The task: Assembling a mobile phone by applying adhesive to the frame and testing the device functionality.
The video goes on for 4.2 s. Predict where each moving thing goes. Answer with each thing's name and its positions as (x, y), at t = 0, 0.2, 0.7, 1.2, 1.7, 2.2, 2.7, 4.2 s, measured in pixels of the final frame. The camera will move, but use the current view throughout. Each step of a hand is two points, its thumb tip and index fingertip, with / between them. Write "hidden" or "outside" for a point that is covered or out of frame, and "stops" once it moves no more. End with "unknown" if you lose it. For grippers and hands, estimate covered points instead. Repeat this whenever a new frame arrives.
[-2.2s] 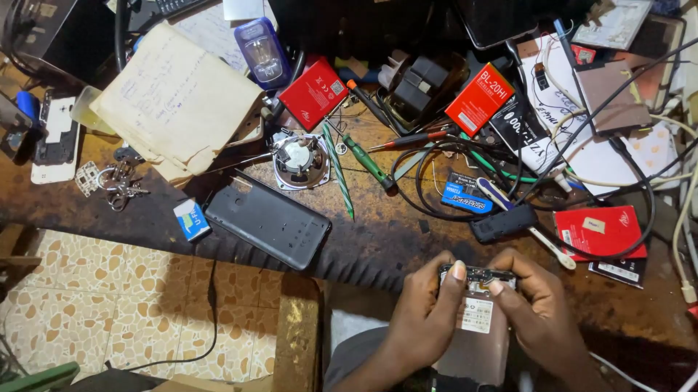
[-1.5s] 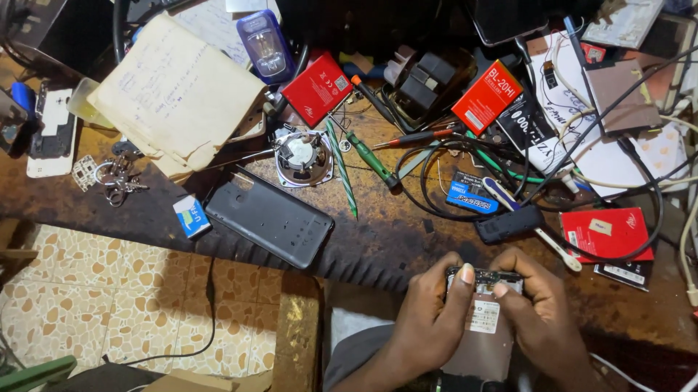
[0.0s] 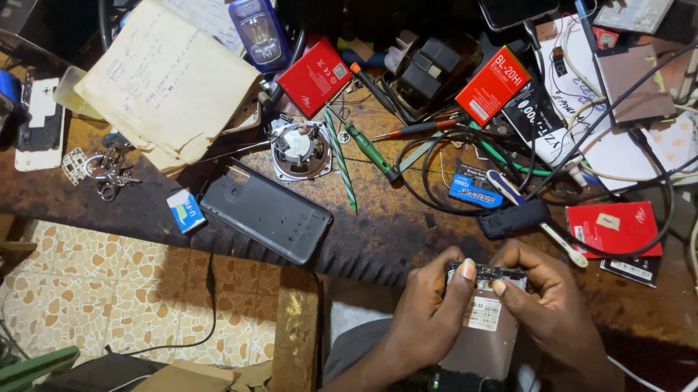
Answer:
right hand: (496, 282)/(499, 286) (546, 283)/(549, 246) (594, 343)/(583, 323) (590, 340)/(581, 315) (581, 327)/(571, 302) (583, 324)/(570, 298) (575, 318)/(562, 291) (495, 276)/(489, 272)

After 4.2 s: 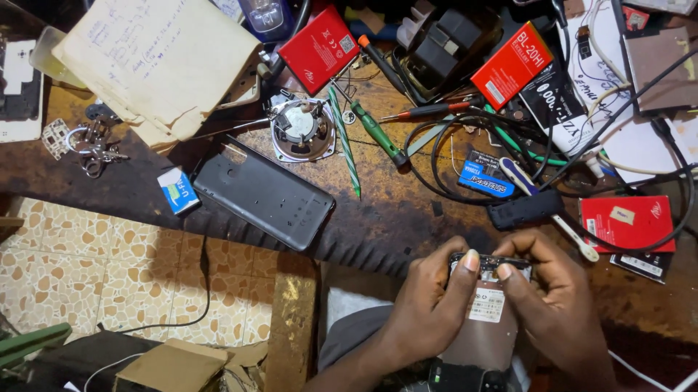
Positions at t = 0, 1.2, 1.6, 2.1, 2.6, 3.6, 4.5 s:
opened smartphone with exposed frame: (483, 323) (490, 338) (386, 330) (381, 297) (379, 261) (428, 301) (428, 294)
black charging cable: (689, 185) (689, 185) (689, 185) (689, 185) (689, 185) outside (517, 263)
left hand: (476, 255)/(472, 280) (478, 277)/(465, 295) (417, 251)/(417, 285) (398, 197)/(407, 223) (384, 158)/(395, 178) (461, 224)/(451, 248) (490, 257)/(478, 263)
right hand: (504, 267)/(498, 263) (550, 302)/(525, 280) (598, 197)/(597, 177) (514, 130)/(505, 101) (434, 188)/(433, 167) (685, 144)/(691, 117) (517, 261)/(498, 280)

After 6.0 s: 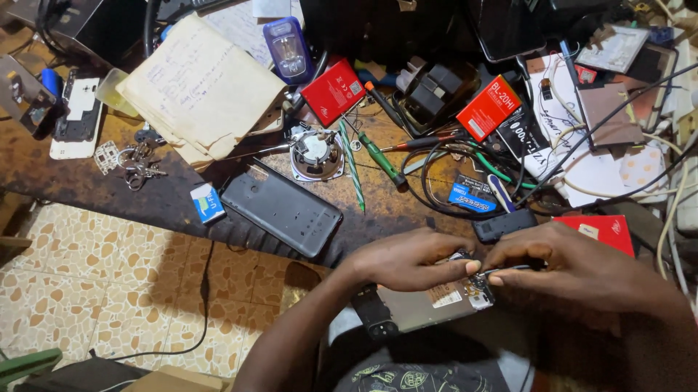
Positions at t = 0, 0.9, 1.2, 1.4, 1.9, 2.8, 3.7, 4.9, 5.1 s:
opened smartphone with exposed frame: (423, 299) (428, 294) (386, 284) (375, 285) (378, 291) (405, 302) (452, 315) (457, 319) (452, 328)
black charging cable: (513, 269) (517, 255) (438, 148) (438, 147) (444, 146) (481, 157) (551, 225) (567, 225) (651, 208)
left hand: (475, 267)/(457, 274) (474, 258)/(458, 268) (409, 211)/(422, 224) (401, 209)/(402, 232) (397, 213)/(403, 235) (420, 225)/(435, 230) (480, 257)/(468, 277) (489, 265)/(473, 282) (488, 271)/(466, 290)
right hand: (490, 283)/(483, 286) (519, 266)/(514, 241) unknown

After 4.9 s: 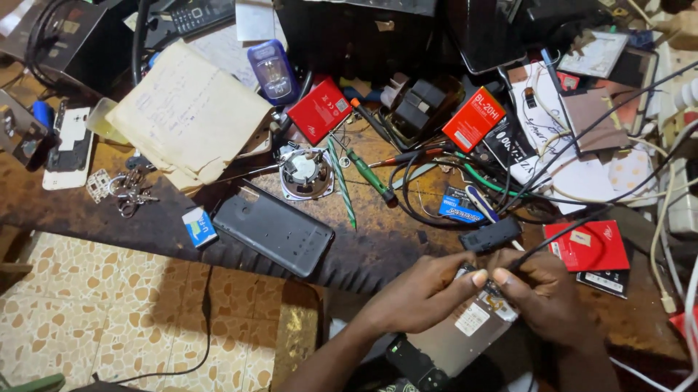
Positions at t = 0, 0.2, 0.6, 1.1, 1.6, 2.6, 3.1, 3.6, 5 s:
opened smartphone with exposed frame: (456, 332) (451, 341) (451, 315) (432, 379) outside outside outside outside outside
black charging cable: (562, 233) (646, 214) (634, 168) stops
small black plastic phone cover piece: (491, 235) (491, 235) (491, 235) (491, 235) (491, 235) (522, 249) (528, 294) (524, 310) (523, 303)
left hand: (485, 277)/(471, 293) (485, 283)/(464, 301) (449, 245)/(447, 268) (404, 321)/(398, 348) (374, 362)/(376, 380) (429, 362)/(447, 366) (434, 348)/(463, 358) (457, 348)/(500, 307) (461, 336)/(484, 287)
right hand: (501, 269)/(504, 291) (596, 228)/(581, 251) (532, 268)/(518, 280) (456, 349)/(433, 330) (424, 300)/(424, 303) (517, 254)/(523, 254) (533, 298)/(546, 280) (525, 310)/(546, 286) (531, 302)/(535, 304)

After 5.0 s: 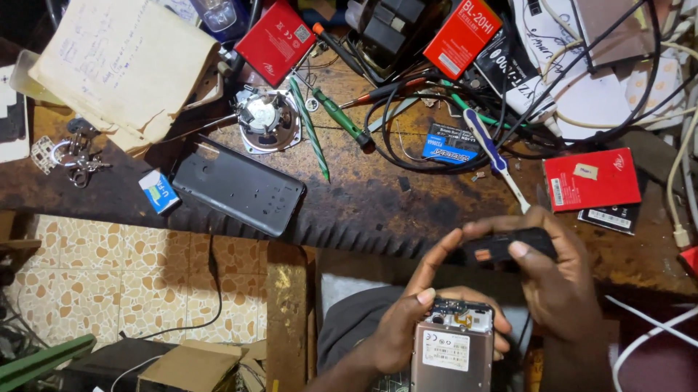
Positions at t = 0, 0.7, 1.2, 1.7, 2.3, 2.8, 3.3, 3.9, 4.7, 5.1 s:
opened smartphone with exposed frame: (453, 357) (446, 355) (443, 353) (447, 358) (442, 355) (449, 354) (445, 354) (429, 306) (449, 186) (439, 175)
small black plastic phone cover piece: (508, 248) (451, 285) (474, 273) (470, 285) (468, 285) (470, 283) (468, 281) (496, 225) (542, 130) (542, 130)
left hand: (431, 291)/(465, 234) (430, 283)/(459, 249) (429, 289)/(455, 272) (435, 290)/(445, 284) (431, 285)/(443, 284) (440, 288)/(448, 287) (443, 299)/(451, 283) (421, 236)/(421, 234) (456, 137)/(444, 85) (429, 102)/(436, 78)
right hand: (515, 247)/(520, 250) (464, 295)/(476, 292) (506, 274)/(494, 283) (469, 315)/(471, 280) (471, 311)/(467, 279) (468, 307)/(470, 282) (469, 309)/(473, 277) (543, 178)/(547, 155) (451, 219)/(463, 192) (446, 202)/(461, 185)

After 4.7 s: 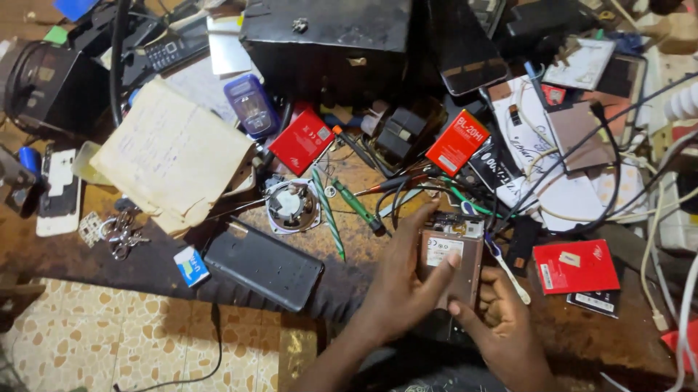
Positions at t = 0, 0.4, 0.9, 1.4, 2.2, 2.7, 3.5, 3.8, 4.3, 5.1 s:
opened smartphone with exposed frame: (449, 278) (440, 267) (448, 247) (450, 254) (448, 259) (451, 261) (441, 263) (435, 255) (435, 255) (443, 270)
black and white glue tube: (498, 172) (498, 172) (498, 172) (498, 172) (498, 172) (499, 176) (595, 276) (647, 269) (565, 308) (557, 223)
left hand: (454, 255)/(442, 206) (431, 225)/(436, 198) (472, 250)/(441, 195) (467, 250)/(444, 196) (464, 249)/(456, 208) (466, 244)/(446, 201) (443, 239)/(439, 231) (525, 322)/(508, 274) (470, 299)/(454, 320) (447, 258)/(443, 255)
right hand: (452, 303)/(461, 276) (447, 286)/(460, 270) (484, 262)/(477, 242) (475, 236)/(458, 219) (475, 234)/(458, 215) (510, 206)/(534, 183) (591, 302)/(614, 261) (610, 298)/(590, 261) (510, 313)/(498, 291) (516, 204)/(494, 212)

